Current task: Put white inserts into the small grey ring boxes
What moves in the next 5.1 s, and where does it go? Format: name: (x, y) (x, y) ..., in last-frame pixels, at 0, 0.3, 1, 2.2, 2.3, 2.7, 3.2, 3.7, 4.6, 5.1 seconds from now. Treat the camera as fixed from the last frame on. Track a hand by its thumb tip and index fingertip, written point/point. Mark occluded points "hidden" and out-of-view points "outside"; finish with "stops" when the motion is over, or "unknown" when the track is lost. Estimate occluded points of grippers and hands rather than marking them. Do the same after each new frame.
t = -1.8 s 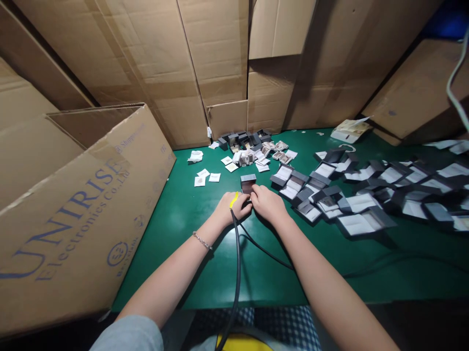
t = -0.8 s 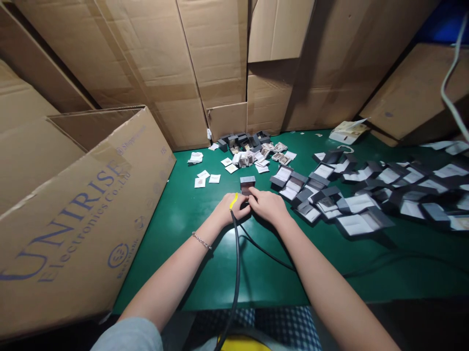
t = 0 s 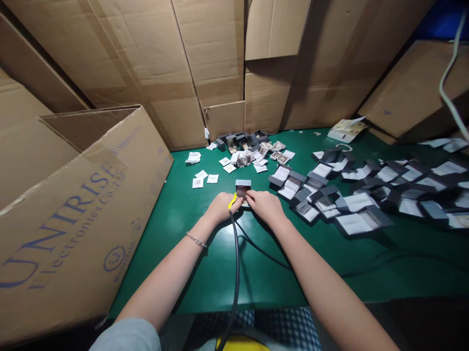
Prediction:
left hand: (242, 199)/(238, 209) (239, 196)/(239, 196) (242, 195)/(242, 194) (242, 195)/(245, 190) (241, 195)/(244, 190) (241, 194)/(246, 193) (241, 195)/(246, 194) (242, 195)/(247, 193) (243, 194)/(248, 193) (237, 193)/(239, 192)

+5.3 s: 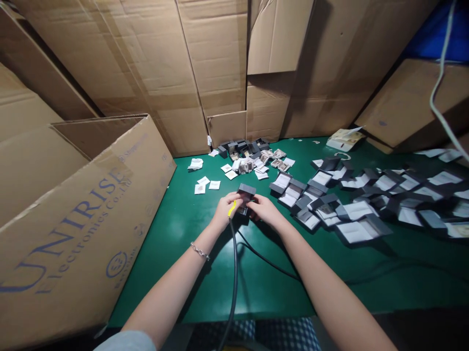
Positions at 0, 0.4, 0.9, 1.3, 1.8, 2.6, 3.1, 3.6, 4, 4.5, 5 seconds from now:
flat white square insert: (199, 189) (199, 189) (199, 189) (199, 189) (199, 189) (199, 189) (199, 189) (200, 188) (209, 183) (241, 200) (258, 186)
left hand: (243, 199)/(246, 200) (245, 208)/(241, 196) (248, 214)/(248, 210) (250, 214)/(252, 205) (249, 212)/(249, 207) (248, 209)/(247, 208) (249, 207)/(246, 204) (208, 191)/(205, 186) (207, 183)/(209, 183) (235, 192)/(235, 199) (242, 210)/(242, 207)
right hand: (246, 202)/(242, 201) (246, 205)/(243, 204) (242, 203)/(244, 204) (239, 203)/(239, 202) (238, 203)/(239, 202) (245, 200)/(240, 202) (247, 198)/(243, 204) (253, 196)/(253, 189) (258, 193)/(257, 182) (244, 197)/(243, 198) (259, 191)/(260, 189)

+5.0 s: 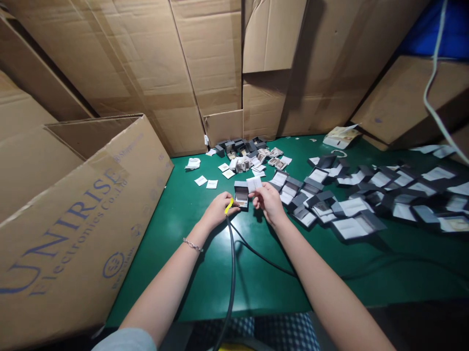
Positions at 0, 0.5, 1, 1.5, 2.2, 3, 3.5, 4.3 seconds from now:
flat white square insert: (254, 184) (257, 184) (258, 186) (249, 186) (246, 193) stops
left hand: (239, 209)/(239, 206) (238, 202)/(238, 201) (237, 202)/(237, 200) (237, 201)/(238, 201) (246, 209)/(248, 207) stops
right hand: (256, 189)/(256, 188) (256, 191)/(256, 184) (252, 191)/(255, 187) (253, 187)/(256, 188) (254, 191)/(247, 188) (252, 193)/(246, 193) (252, 194)/(247, 189) (251, 198)/(248, 189)

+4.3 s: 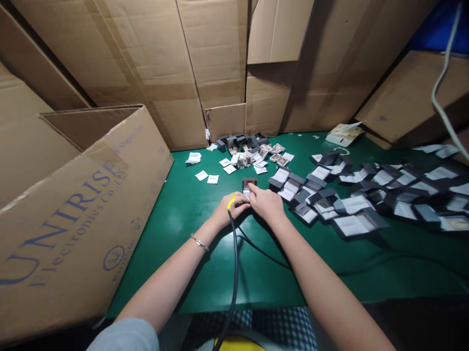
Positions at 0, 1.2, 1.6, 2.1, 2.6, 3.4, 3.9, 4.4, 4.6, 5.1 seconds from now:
small grey hinged ring box: (249, 189) (226, 176) (226, 177) (228, 179) (229, 181) (236, 182) (242, 190) (245, 189) (247, 190) (250, 194)
flat white square insert: (249, 186) hidden hidden (231, 186) (234, 186) (243, 183) (243, 186) (244, 192) (245, 194) (248, 197)
white padded ring insert: hidden (232, 158) (247, 180) (244, 186) (247, 183) stops
left hand: (250, 205)/(252, 206) (228, 189)/(232, 187) (229, 190)/(230, 191) (227, 187)/(229, 186) (223, 183)/(226, 182) (240, 197)/(232, 194) (244, 203)/(233, 181) (247, 205)/(236, 182) (248, 208)/(238, 182) (251, 213)/(243, 184)
right hand: (253, 194)/(250, 185) (233, 161)/(229, 154) (246, 179)/(247, 169) (241, 192)/(240, 180) (240, 190)/(237, 189) (245, 184)/(245, 184) (246, 185)/(248, 185) (248, 183)/(252, 188) (250, 182)/(251, 178) (251, 187)/(248, 184)

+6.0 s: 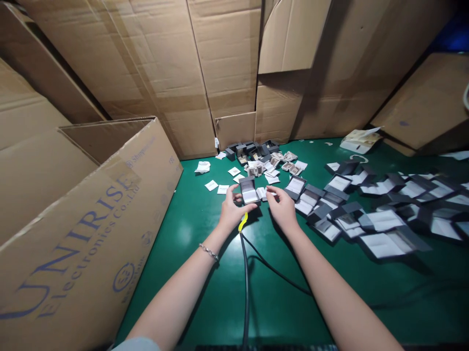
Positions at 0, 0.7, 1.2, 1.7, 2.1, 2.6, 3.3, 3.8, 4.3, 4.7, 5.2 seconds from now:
white padded ring insert: (262, 194) (265, 194) (263, 199) (262, 194) (259, 195) (265, 192) (241, 198) (244, 199) (246, 204) stops
left hand: (255, 206)/(238, 186) (251, 206)/(234, 183) (251, 206)/(234, 182) (250, 206)/(234, 182) (250, 207)/(235, 182) (243, 202)/(233, 181) (245, 199)/(246, 188) (243, 199)/(249, 192) (245, 202)/(251, 201) stops
right hand: (268, 193)/(265, 188) (262, 197)/(268, 182) (262, 203)/(265, 186) (261, 200)/(262, 180) (259, 202)/(258, 183) (263, 198)/(267, 179) (249, 211)/(237, 196) (251, 209)/(243, 193) (252, 205)/(245, 201) (253, 203)/(252, 207) (254, 203)/(250, 203)

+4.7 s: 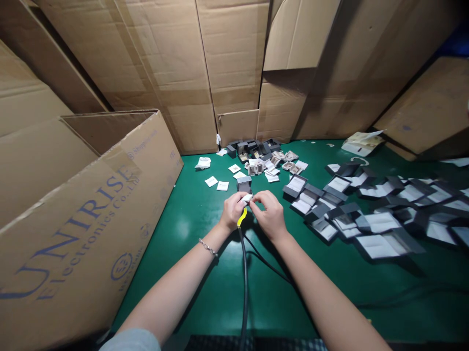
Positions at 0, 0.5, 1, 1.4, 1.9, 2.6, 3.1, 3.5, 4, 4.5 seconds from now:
white padded ring insert: (246, 199) (246, 199) (246, 199) (247, 198) (246, 198) (247, 197) (247, 198) (251, 191) (251, 193) (241, 191)
left hand: (245, 199)/(251, 200) (245, 200)/(251, 200) (246, 200)/(251, 200) (246, 200)/(251, 200) (246, 199)/(251, 199) (246, 199)/(251, 197) (244, 199)/(249, 191) (237, 193)/(247, 190) (253, 199)/(252, 198) (246, 194)/(242, 200)
right hand: (252, 200)/(251, 203) (253, 200)/(249, 200) (252, 199)/(249, 201) (253, 199)/(251, 201) (253, 198)/(251, 201) (254, 199)/(248, 192) (256, 197)/(251, 199) (265, 193)/(261, 194) (258, 198)/(256, 202) (248, 205)/(242, 202)

